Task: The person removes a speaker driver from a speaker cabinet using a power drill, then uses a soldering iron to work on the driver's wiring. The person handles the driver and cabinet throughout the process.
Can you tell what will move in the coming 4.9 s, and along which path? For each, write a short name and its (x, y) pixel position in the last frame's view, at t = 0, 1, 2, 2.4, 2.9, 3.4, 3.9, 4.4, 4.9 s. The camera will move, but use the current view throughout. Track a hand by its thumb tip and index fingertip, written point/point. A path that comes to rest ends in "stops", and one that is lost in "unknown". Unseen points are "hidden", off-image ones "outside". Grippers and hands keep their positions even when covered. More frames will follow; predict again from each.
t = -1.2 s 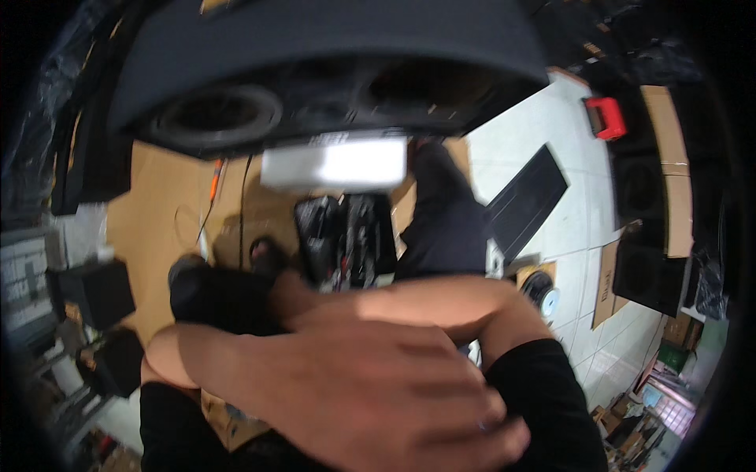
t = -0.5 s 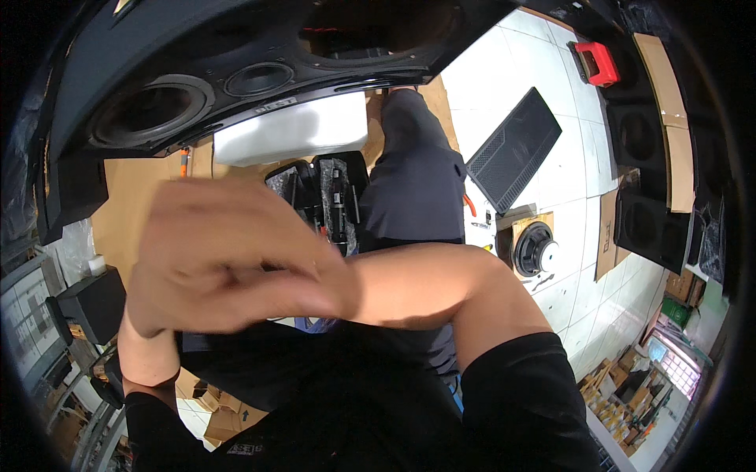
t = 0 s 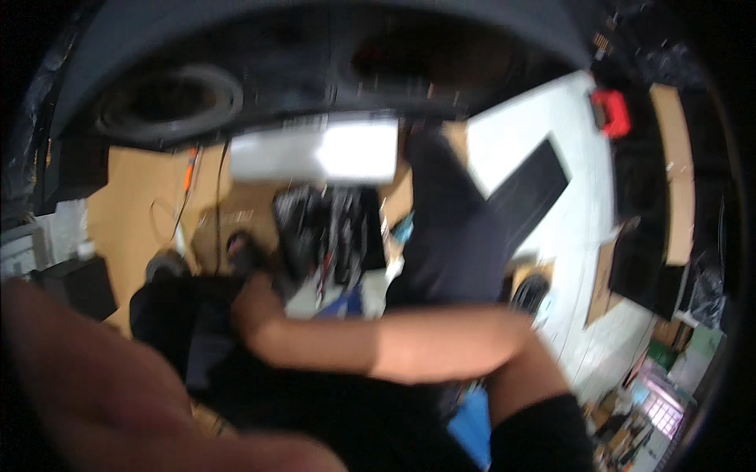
red speaker wire: hidden hidden (438, 93) (389, 71) (349, 66) (378, 95) (388, 114) (393, 87) (374, 106)
orange-handled cutting pliers: (472, 270) (472, 270) (472, 270) (472, 270) (472, 270) (461, 258) (581, 262) (528, 161) (508, 171)
left hand: (327, 399)/(309, 319) (304, 296)/(303, 270) (414, 102)/(414, 94) (385, 111)/(383, 100) (337, 96)/(340, 83) (389, 149)/(380, 158) (402, 140)/(401, 134) (386, 106)/(376, 109) (392, 126)/(388, 122)
right hand: (239, 323)/(241, 320) (244, 318)/(233, 306) (372, 382)/(357, 357) (435, 338)/(435, 337) (429, 341)/(428, 340) (435, 264)/(459, 253) (533, 243)/(542, 216) (416, 132)/(430, 131) (414, 132)/(419, 127)

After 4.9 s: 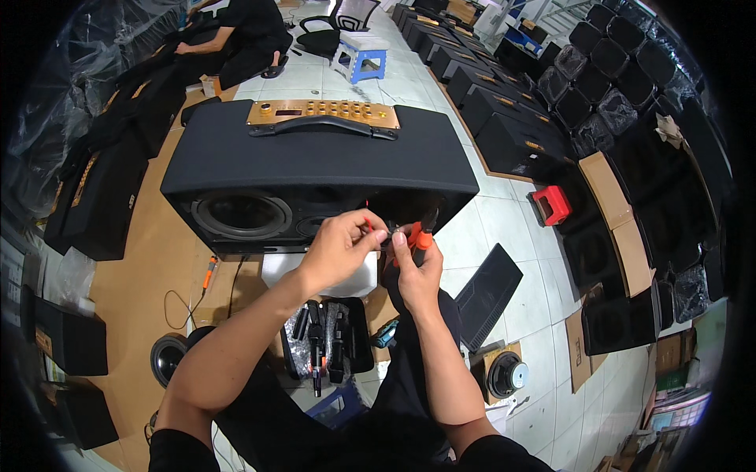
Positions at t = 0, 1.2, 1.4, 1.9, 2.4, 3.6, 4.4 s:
red speaker wire: (376, 225) (372, 220) (372, 221) (371, 223) (382, 222) (412, 200) (411, 209)
orange-handled cutting pliers: (423, 237) (410, 247) (410, 248) (408, 248) (417, 245) (476, 255) (468, 237)
left hand: (385, 235)/(382, 233) (384, 226)/(385, 220) (386, 227)/(385, 221) (387, 230)/(382, 228) (409, 230)/(387, 225) (416, 208)/(422, 205) (409, 214)/(408, 212)
right hand: (395, 237)/(397, 235) (390, 257)/(397, 240) (390, 258)/(397, 244) (394, 255)/(400, 236) (395, 249)/(400, 236) (495, 246)/(488, 244) (452, 231)/(474, 213)

